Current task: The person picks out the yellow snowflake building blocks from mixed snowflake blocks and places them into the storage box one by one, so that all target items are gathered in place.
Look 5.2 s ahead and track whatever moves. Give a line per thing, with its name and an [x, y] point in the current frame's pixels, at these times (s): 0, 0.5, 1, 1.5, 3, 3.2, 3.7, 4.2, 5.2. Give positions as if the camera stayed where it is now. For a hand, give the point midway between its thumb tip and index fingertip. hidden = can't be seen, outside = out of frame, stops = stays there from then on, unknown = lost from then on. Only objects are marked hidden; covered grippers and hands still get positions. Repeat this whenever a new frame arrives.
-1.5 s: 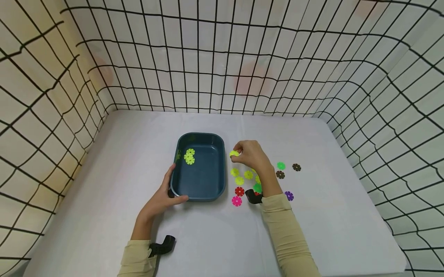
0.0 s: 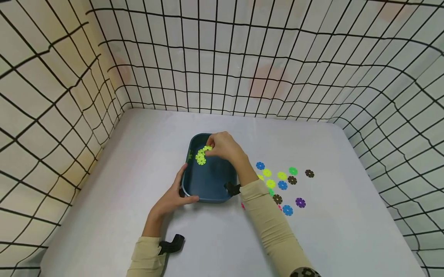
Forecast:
yellow snowflake block: [207, 148] [202, 152] [200, 157] [200, 158] [200, 159] stops
right hand: [210, 150] [204, 153] [203, 158] [203, 159] [203, 160] [202, 160] [203, 153] [215, 150] [246, 164]

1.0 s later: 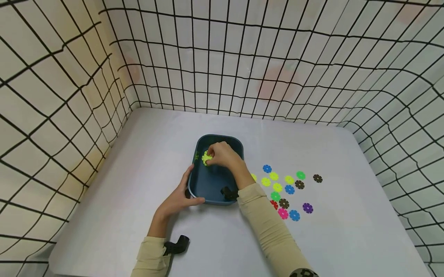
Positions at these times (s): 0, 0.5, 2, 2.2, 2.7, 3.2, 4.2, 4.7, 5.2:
right hand: [210, 159] [210, 161] [209, 161] [209, 161] [210, 155] [223, 151] [254, 166] [254, 179] [255, 179]

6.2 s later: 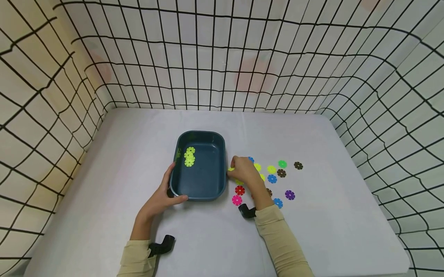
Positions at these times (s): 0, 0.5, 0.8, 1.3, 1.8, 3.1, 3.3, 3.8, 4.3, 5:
yellow snowflake block: [232, 169] [232, 170] [234, 170] [236, 167] [235, 162] [213, 143] [210, 142] [201, 142] [193, 143] [193, 150]
right hand: [234, 171] [234, 172] [235, 172] [237, 168] [236, 164] [214, 144] [212, 143] [202, 143] [195, 144] [196, 150]

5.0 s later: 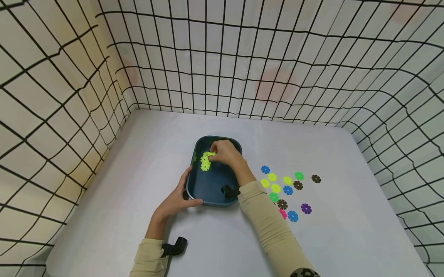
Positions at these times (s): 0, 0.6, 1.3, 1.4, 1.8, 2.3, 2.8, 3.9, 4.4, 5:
right hand: [213, 155] [214, 156] [213, 155] [212, 154] [213, 152] [216, 149] [234, 151] [262, 168] [259, 176] [257, 186]

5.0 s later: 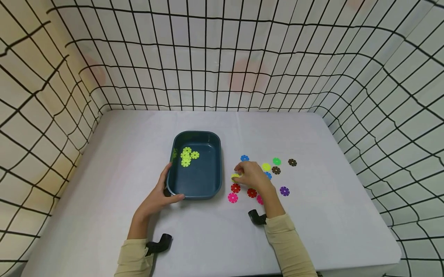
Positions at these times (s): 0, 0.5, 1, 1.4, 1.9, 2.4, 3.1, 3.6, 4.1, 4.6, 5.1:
yellow snowflake block: [235, 176] [236, 176] [236, 177] [235, 177] [235, 177] [235, 173] [230, 162] [217, 152] [206, 148] [194, 145] [187, 148]
right hand: [236, 176] [237, 178] [237, 179] [237, 179] [237, 179] [237, 175] [233, 164] [219, 155] [208, 150] [196, 147] [190, 149]

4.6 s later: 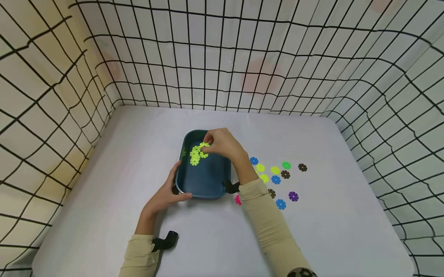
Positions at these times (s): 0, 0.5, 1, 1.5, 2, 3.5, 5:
yellow snowflake block: [205, 145] [198, 147] [199, 150] [202, 154] [203, 160] stops
right hand: [207, 147] [200, 148] [201, 151] [204, 156] [203, 156] [218, 149] [253, 167]

